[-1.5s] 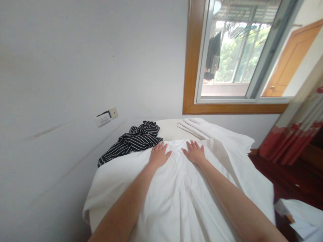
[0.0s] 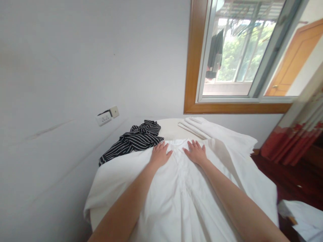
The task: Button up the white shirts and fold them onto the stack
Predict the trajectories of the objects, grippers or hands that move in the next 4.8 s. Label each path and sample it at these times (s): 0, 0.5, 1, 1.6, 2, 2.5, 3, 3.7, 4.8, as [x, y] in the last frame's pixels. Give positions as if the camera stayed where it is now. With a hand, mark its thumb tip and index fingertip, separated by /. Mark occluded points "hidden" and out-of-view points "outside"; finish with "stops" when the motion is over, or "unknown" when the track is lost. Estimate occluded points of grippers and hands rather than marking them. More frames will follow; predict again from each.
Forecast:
white button-up shirt: [182, 190] [182, 190] [180, 189] [182, 189] [184, 189] [181, 192] [182, 191] [183, 195] [183, 197]
left hand: [172, 151]/[168, 144] [173, 151]/[175, 144] [176, 152]/[175, 147] [174, 152]/[176, 148] [175, 153]/[178, 147] [175, 153]/[176, 148] [175, 153]/[176, 148] [176, 151]/[177, 149] [178, 148]/[176, 149]

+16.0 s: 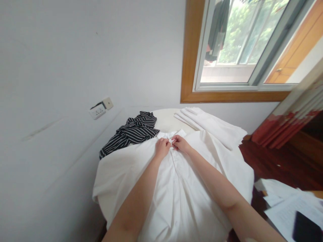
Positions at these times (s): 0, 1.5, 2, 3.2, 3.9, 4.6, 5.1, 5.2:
right hand: [172, 143]/[172, 140] [171, 141]/[172, 143] [172, 139]/[173, 142] [174, 143]/[173, 140] [183, 145]/[177, 142] [176, 147]/[176, 140] [175, 145]/[173, 143] [173, 147]/[172, 144]

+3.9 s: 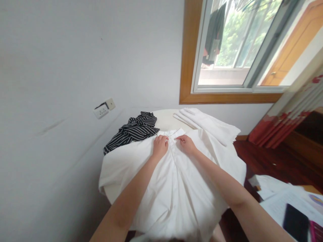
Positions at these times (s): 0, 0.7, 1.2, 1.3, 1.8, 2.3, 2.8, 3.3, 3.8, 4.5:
right hand: [181, 142]/[176, 139] [175, 143]/[175, 137] [174, 142]/[172, 140] [172, 144]/[171, 141] [172, 145]/[172, 143] [175, 141]/[173, 140] [173, 141]/[171, 140] [173, 142]/[170, 141] stops

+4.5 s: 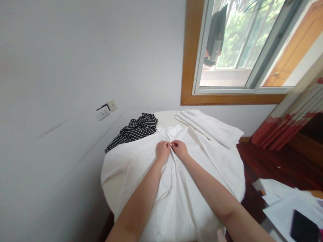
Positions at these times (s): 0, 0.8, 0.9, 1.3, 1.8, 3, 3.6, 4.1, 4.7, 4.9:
left hand: [168, 143]/[168, 146] [168, 143]/[168, 146] [168, 142]/[168, 145] [168, 145]/[168, 142] [167, 146]/[169, 141] [167, 146]/[169, 141] stops
right hand: [173, 145]/[171, 145] [171, 142]/[171, 145] [171, 141]/[171, 145] [174, 142]/[171, 142] [176, 149]/[176, 143] [176, 148]/[176, 142] [176, 149]/[176, 143] [176, 148]/[176, 142] [179, 148]/[181, 141] [180, 147]/[181, 140]

